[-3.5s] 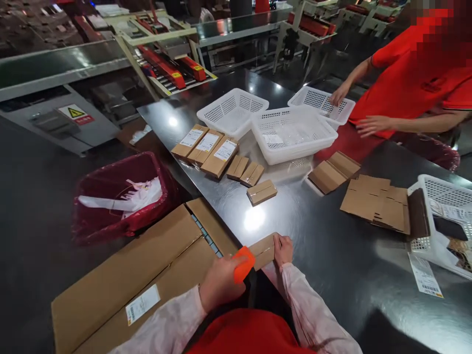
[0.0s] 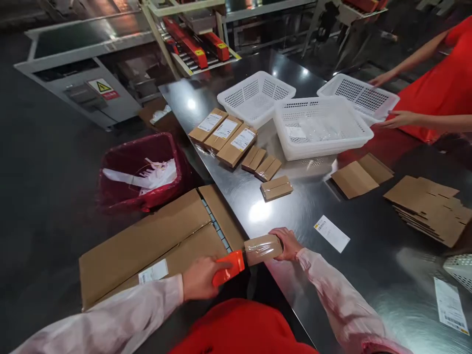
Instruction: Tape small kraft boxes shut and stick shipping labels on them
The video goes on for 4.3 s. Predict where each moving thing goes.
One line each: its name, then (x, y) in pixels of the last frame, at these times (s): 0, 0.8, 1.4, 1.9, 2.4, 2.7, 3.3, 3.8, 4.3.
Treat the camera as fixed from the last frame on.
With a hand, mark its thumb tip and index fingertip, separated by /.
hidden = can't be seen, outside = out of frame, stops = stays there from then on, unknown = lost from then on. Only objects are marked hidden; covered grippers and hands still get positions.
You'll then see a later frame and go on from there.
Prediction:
orange tape dispenser: (229, 267) (248, 255) (254, 259) (259, 263) (254, 279) (260, 270) (245, 266) (239, 267) (279, 254)
small kraft box: (263, 249) (282, 216) (295, 194) stops
small kraft box: (353, 180) (353, 180) (340, 189) (287, 256) (275, 257) (278, 255) (275, 254) (260, 255) (297, 245)
left hand: (211, 287)/(231, 267) (242, 269)/(247, 251) unknown

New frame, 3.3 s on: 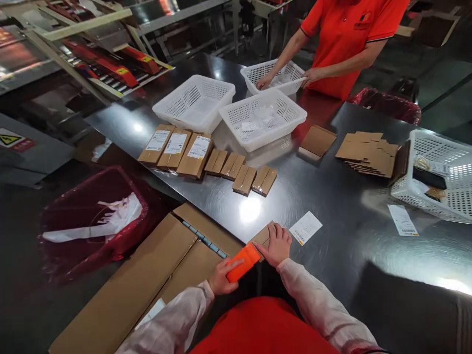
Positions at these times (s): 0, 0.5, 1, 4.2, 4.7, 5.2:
orange tape dispenser: (243, 263) (237, 266) (265, 237) hidden hidden (226, 272)
small kraft box: (265, 239) (252, 246) (281, 223) (282, 184) (249, 210) (249, 210)
small kraft box: (317, 143) (317, 143) (317, 143) (317, 143) (322, 157) (266, 237)
left hand: (234, 282)/(244, 261) (227, 292)/(236, 267) (262, 259)/(267, 234) unknown
right hand: (257, 241)/(267, 225) (249, 244)/(257, 226) (290, 232)/(283, 206) (296, 174)/(296, 179) (325, 154)/(323, 157) (270, 243)/(268, 244)

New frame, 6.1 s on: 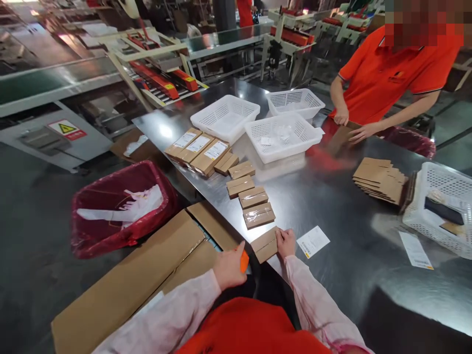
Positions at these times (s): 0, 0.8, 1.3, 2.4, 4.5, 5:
orange tape dispenser: (243, 262) (242, 263) (244, 265) (264, 255) (229, 269) (301, 214)
small kraft box: (266, 245) (265, 245) (266, 247) (281, 238) (261, 248) (267, 240)
left hand: (241, 274)/(243, 243) (241, 278)/(248, 258) (235, 281)/(247, 260) (256, 272)/(264, 251) (237, 293)/(242, 281) (307, 229)/(314, 214)
right hand: (277, 231)/(275, 229) (276, 228)/(273, 226) (268, 236)/(267, 231) (291, 227)/(285, 230) (270, 259)/(264, 234) unknown

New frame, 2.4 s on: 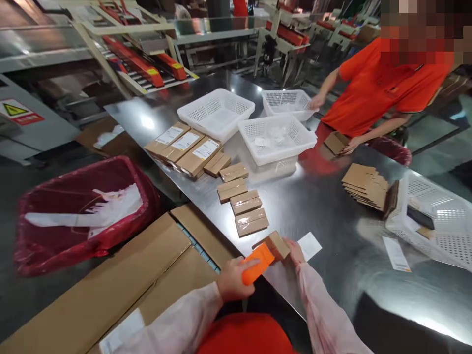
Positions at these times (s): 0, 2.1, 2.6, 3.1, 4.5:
orange tape dispenser: (257, 263) (219, 278) (294, 218) (312, 205) (312, 205)
small kraft box: (276, 246) (254, 257) (261, 247) (267, 238) (315, 228)
white shipping label: (308, 247) (308, 247) (308, 247) (308, 247) (319, 261)
left hand: (249, 284)/(258, 260) (228, 307)/(233, 292) (302, 236)/(309, 220) (237, 180)/(240, 163) (315, 251)/(310, 243)
right hand: (285, 233)/(279, 236) (263, 267)/(257, 240) unknown

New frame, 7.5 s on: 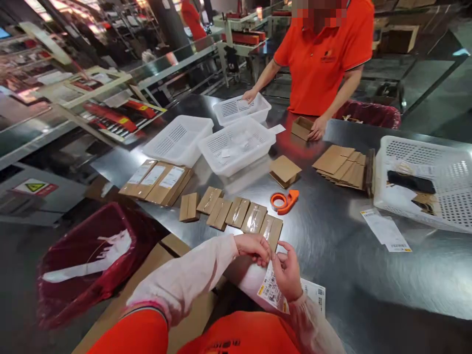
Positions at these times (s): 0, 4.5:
strip of printed shipping labels: (274, 286) (237, 265)
left hand: (269, 263)/(269, 263) (211, 213)/(213, 205)
right hand: (271, 254)/(274, 243) (234, 255)/(235, 249)

